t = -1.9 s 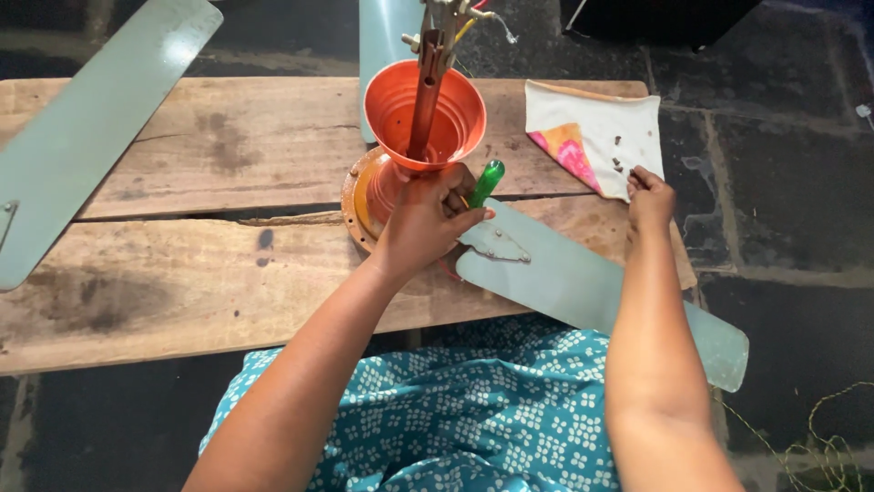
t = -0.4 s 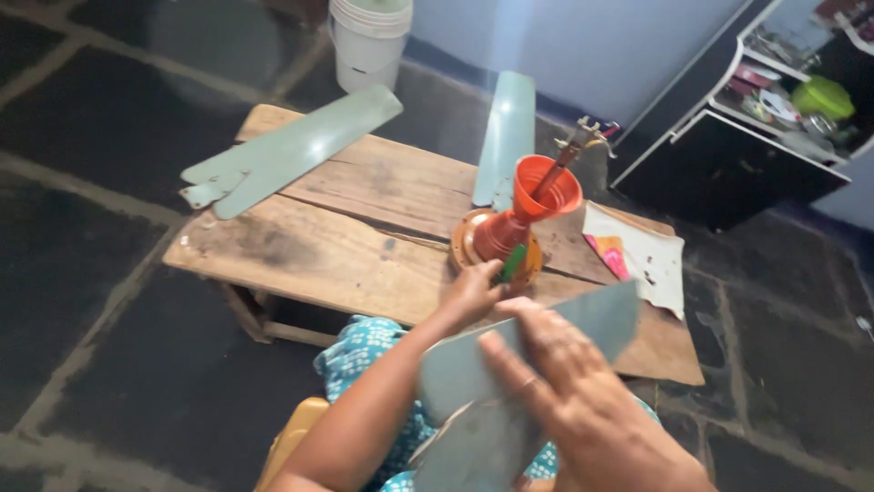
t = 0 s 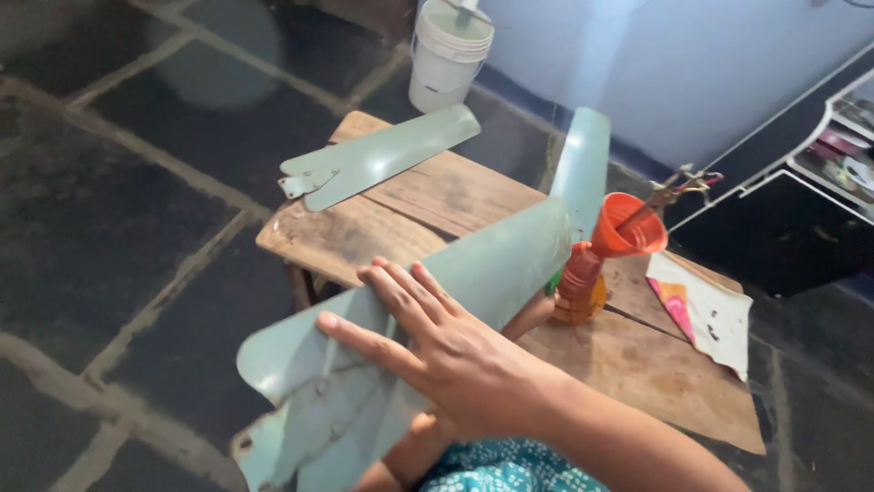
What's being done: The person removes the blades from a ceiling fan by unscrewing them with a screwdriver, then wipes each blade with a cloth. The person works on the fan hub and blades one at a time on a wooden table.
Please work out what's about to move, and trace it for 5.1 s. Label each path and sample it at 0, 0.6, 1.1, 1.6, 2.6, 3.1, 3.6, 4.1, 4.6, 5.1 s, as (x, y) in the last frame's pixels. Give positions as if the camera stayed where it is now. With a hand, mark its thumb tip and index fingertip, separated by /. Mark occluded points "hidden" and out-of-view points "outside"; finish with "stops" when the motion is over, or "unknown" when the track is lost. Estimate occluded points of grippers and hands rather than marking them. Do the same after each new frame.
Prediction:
pale green fan blade: (417, 312) (407, 212) (415, 213) stops
pale green fan blade: (582, 171) (582, 171) (582, 171) (582, 171) (684, 219) (721, 281) (737, 280) (714, 309) (711, 317) (694, 393)
orange fan hub with downrod: (580, 280) (580, 280) (580, 280) (580, 280) (587, 265) (592, 262) (594, 263) (592, 263) stops
green-handled screwdriver: (554, 280) (585, 298) (568, 282) (566, 260) (562, 248) (587, 231) (582, 232) (577, 233) stops
left hand: (563, 304)/(562, 286) (575, 317)/(573, 308) (568, 308)/(564, 298) (558, 283)/(550, 274) (566, 258)/(566, 245) (618, 266)/(584, 228) (615, 257)/(584, 213) (608, 257)/(589, 214) (607, 260)/(588, 218) (605, 258)/(582, 221)
right hand: (427, 425)/(327, 312) (401, 279)/(324, 229) (408, 273)/(335, 234) (556, 285)/(554, 267) (596, 317)/(592, 308) (570, 324)/(560, 302) (633, 300)/(638, 284) (633, 333)/(646, 279) (634, 285)/(646, 270) (631, 318)/(639, 317)

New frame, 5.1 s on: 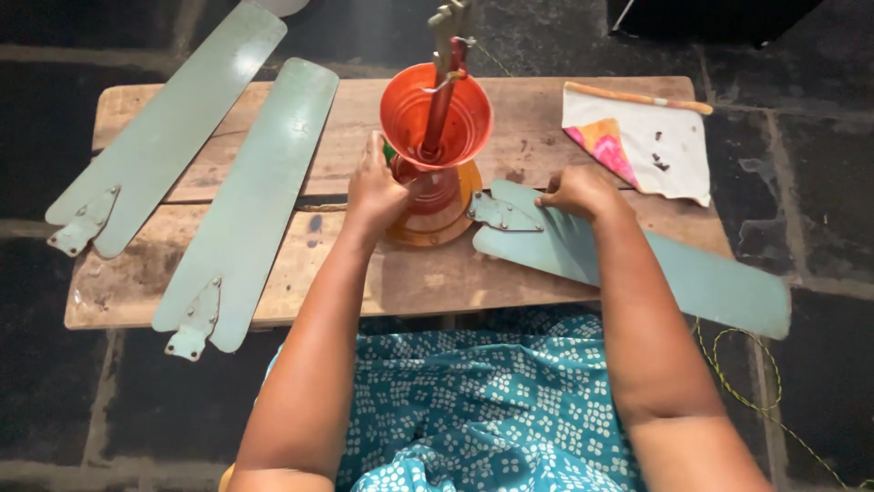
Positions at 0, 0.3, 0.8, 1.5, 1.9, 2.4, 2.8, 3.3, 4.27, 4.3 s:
pale green fan blade: (631, 262) (626, 287) stops
orange fan hub with downrod: (430, 189) (425, 186) (415, 177) stops
green-handled screwdriver: (388, 154) (373, 149) (450, 176) (478, 180) (485, 178) (490, 177) (488, 175) (483, 184) (475, 182) (475, 182)
left hand: (439, 176)/(397, 137) (425, 172)/(378, 161) (457, 187)/(467, 180) (481, 200)/(476, 175) (475, 201)/(473, 181) (477, 198)/(470, 188) (476, 198)/(476, 181) (477, 199)/(457, 197) (479, 201)/(464, 188) (479, 201)/(464, 187)
right hand: (537, 205)/(552, 195) (539, 218)/(557, 209) (487, 232)/(486, 221) (480, 208)/(471, 192) (480, 205)/(468, 189) (475, 204)/(479, 194) (478, 202)/(473, 183) (477, 211)/(471, 196) (475, 207)/(479, 193) (475, 207)/(480, 195)

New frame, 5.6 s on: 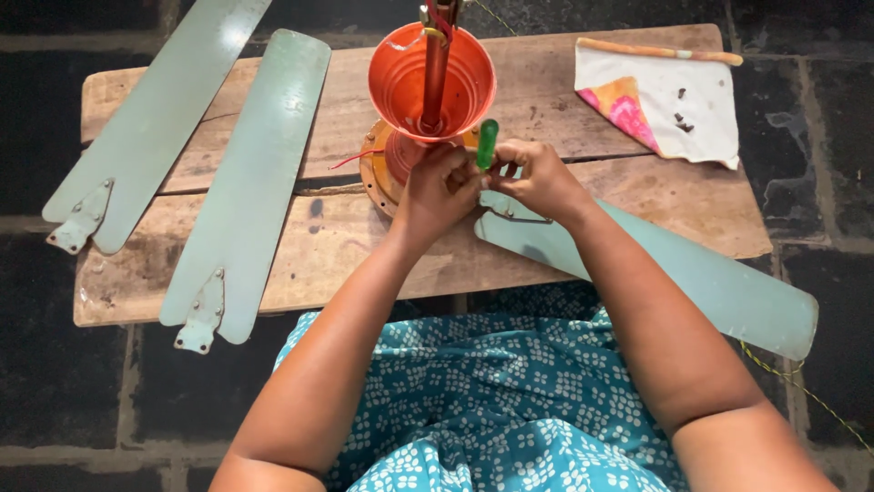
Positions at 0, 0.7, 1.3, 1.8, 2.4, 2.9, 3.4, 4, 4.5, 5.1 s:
green-handled screwdriver: (486, 149) (483, 161) (494, 174) (475, 178) (471, 161) (471, 166) (466, 160) (488, 155) (497, 133) (491, 131)
left hand: (486, 180)/(478, 165) (488, 185)/(481, 172) (494, 195)/(489, 174) (491, 194)/(484, 167) (482, 179)/(477, 155) (481, 185)/(474, 164) (481, 180)/(476, 161) (489, 174)/(485, 148) (487, 158)/(489, 122) (485, 154)/(486, 124)
right hand: (482, 185)/(480, 171) (485, 187)/(477, 174) (488, 197)/(480, 177) (485, 189)/(481, 169) (490, 196)/(483, 178) (617, 114)/(624, 101) (687, 107)/(692, 93) (488, 177)/(472, 149) (484, 164)/(488, 153) (481, 163)/(480, 149)

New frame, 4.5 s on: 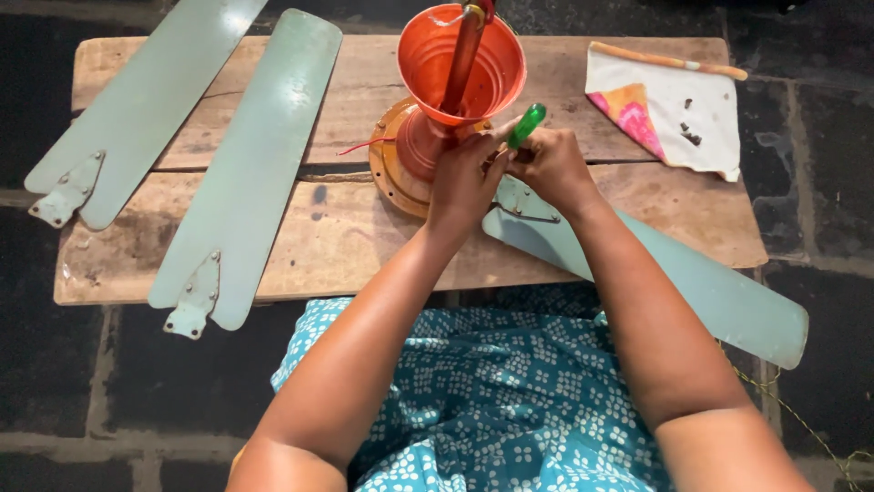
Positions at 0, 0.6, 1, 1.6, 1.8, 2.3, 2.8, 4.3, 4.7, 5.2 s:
green-handled screwdriver: (523, 130) (517, 127) (507, 141) (507, 143) (505, 143) (509, 139) (503, 144) (496, 146) stops
left hand: (510, 154)/(516, 118) (509, 150)/(513, 120) (510, 158)/(493, 142) (510, 161)/(496, 157) (514, 157)/(490, 160) (507, 157)/(502, 154) (508, 163)/(502, 150) (512, 161)/(495, 148) (515, 162)/(493, 142) (511, 161)/(493, 138)
right hand: (503, 161)/(508, 150) (500, 160)/(500, 146) (499, 168)/(492, 152) (498, 170)/(491, 157) (496, 164)/(496, 155) (501, 168)/(493, 158) (502, 167)/(491, 154) (494, 180)/(504, 164) (494, 174)/(495, 158) (496, 181)/(490, 155)

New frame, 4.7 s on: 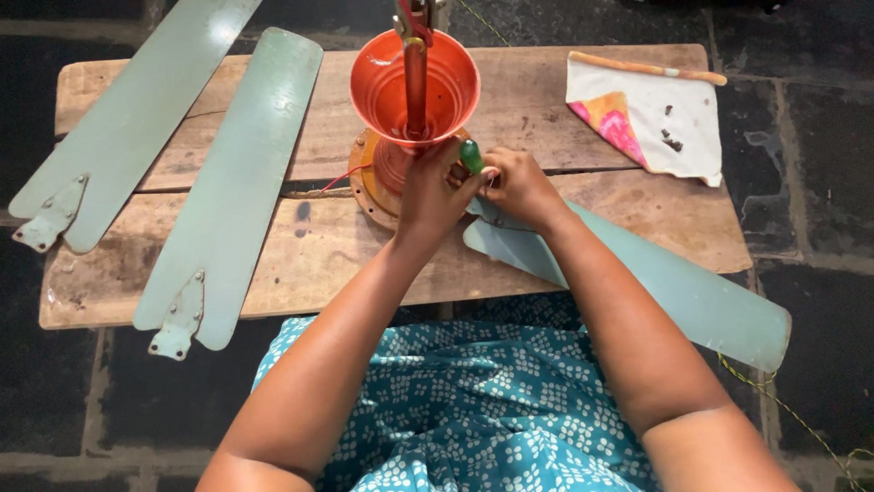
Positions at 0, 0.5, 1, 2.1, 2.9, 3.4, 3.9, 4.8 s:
pale green fan blade: (630, 276) (630, 276) (630, 276) (630, 276) (725, 250) (781, 367) (613, 279) (488, 285)
green-handled screwdriver: (471, 159) (470, 158) (475, 164) (475, 174) (340, 172) (291, 191) (294, 205) (289, 270)
left hand: (495, 175)/(473, 157) (491, 175)/(473, 153) (480, 186)/(455, 176) (485, 195)/(467, 180) (370, 177)/(371, 167) (304, 194)/(292, 191) (291, 207)/(286, 200) (368, 267)/(347, 236)
right hand: (479, 185)/(479, 170) (480, 192)/(474, 167) (486, 188)/(477, 176) (587, 208)/(592, 152) (639, 315)/(827, 155) (739, 488)/outside (537, 332)/(740, 322) (515, 380)/(493, 356)

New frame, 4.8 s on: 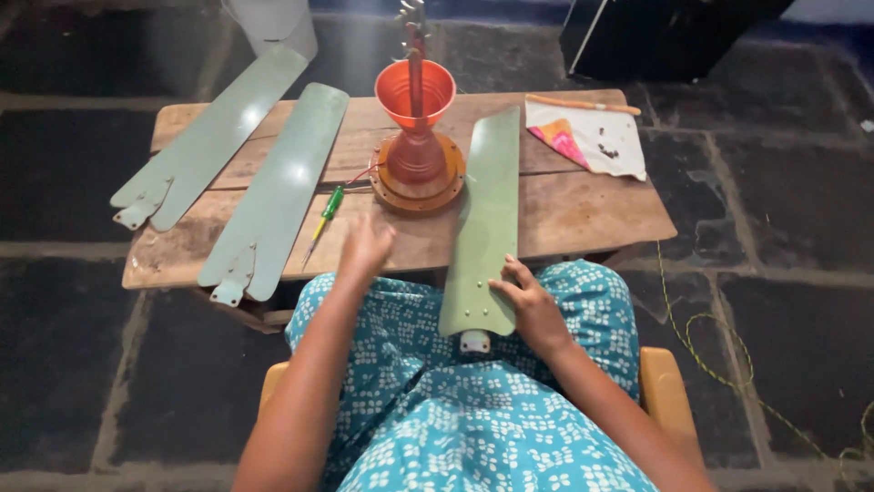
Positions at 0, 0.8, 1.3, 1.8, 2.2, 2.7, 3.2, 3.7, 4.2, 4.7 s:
pale green fan blade: (488, 225) (483, 224) (482, 203) (517, 207) stops
small dark rag: hidden hidden (644, 350) (559, 369) (561, 356) (559, 370) (566, 365) (568, 368) (577, 370) (581, 379)
left hand: (393, 231)/(377, 209) (442, 311)/(435, 292) (424, 307)/(412, 288) (538, 299)/(533, 283) (593, 319)/(585, 310) (580, 320)/(571, 316) (583, 317)/(576, 315) (581, 319)/(574, 315) (579, 320)/(570, 319) (587, 325)/(580, 321)
right hand: (511, 304)/(493, 284) (577, 309)/(572, 271) (726, 337)/(727, 321) (565, 369)/(565, 352) (551, 350)/(555, 339) (573, 356)/(565, 349) (567, 350)/(568, 346) (568, 352)/(565, 363) (583, 351)/(577, 352) (580, 362)/(580, 374)

